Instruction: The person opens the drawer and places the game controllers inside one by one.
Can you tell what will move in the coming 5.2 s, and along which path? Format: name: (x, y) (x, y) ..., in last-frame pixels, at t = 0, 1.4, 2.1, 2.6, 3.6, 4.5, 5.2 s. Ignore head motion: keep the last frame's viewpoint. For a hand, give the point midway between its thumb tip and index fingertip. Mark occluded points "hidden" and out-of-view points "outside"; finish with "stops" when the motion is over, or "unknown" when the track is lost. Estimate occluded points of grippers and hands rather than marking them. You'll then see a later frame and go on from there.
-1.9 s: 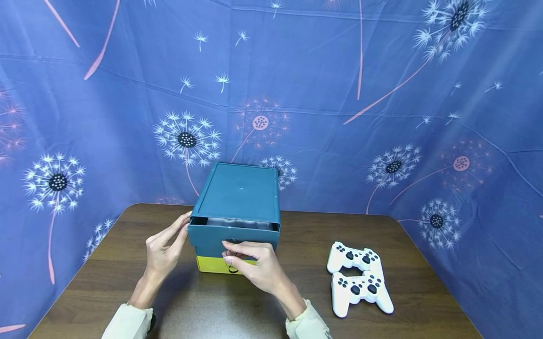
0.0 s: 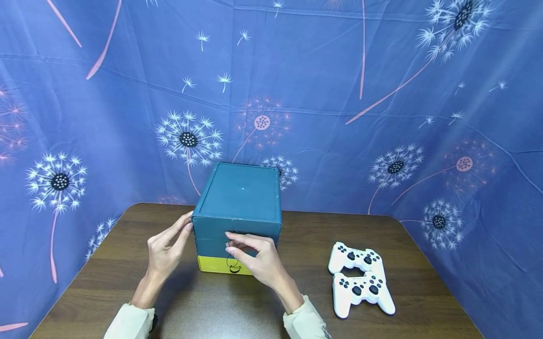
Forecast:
teal drawer with loop handle: (235, 250) (235, 250) (235, 249) (235, 252) (232, 266) (229, 281) (228, 290)
right hand: (230, 245) (229, 266) (229, 265) (229, 270) (226, 287) (224, 303) (221, 314)

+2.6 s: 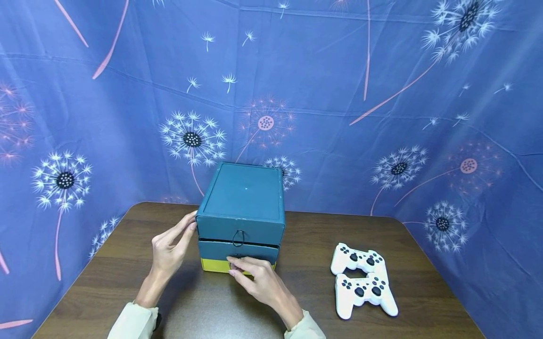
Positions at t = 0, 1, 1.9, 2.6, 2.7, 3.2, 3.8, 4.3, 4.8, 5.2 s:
teal drawer with loop handle: (238, 251) (236, 266) (233, 281) (232, 290) (232, 290) (230, 295) (230, 300) stops
right hand: (232, 269) (229, 287) (227, 303) (224, 314) (224, 315) (224, 320) (225, 324) (225, 327) (223, 329) (229, 330)

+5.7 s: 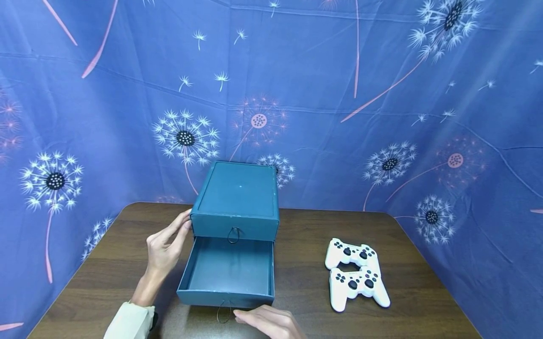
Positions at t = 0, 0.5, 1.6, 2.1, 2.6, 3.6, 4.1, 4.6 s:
right hand: (239, 334) (261, 323) (303, 301) (320, 292) (337, 283) (373, 274) (382, 267) (386, 266)

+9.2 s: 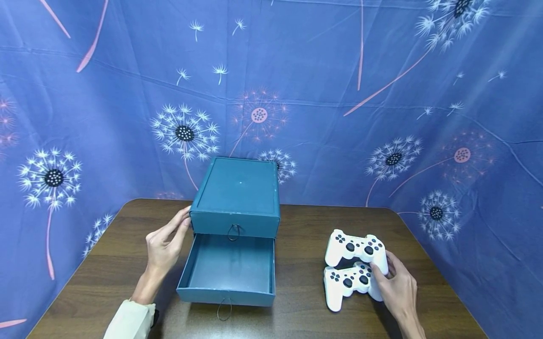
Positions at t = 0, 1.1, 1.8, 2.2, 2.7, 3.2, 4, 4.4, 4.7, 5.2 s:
white game controller: (358, 246) (342, 256) (318, 259) (297, 259) (278, 256) (269, 252) (254, 256) (245, 261) (244, 261) (240, 261)
right hand: (387, 260) (374, 269) (352, 272) (330, 271) (311, 268) (302, 264) (290, 266) (278, 269) (276, 268) (270, 269)

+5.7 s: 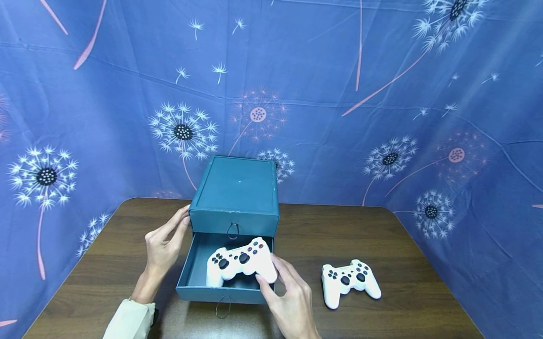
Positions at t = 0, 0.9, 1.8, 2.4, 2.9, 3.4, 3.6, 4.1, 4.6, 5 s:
right hand: (268, 268) (267, 269) (268, 270) (235, 321) (223, 322) (218, 319) (217, 318) (218, 315) (219, 313) (220, 310)

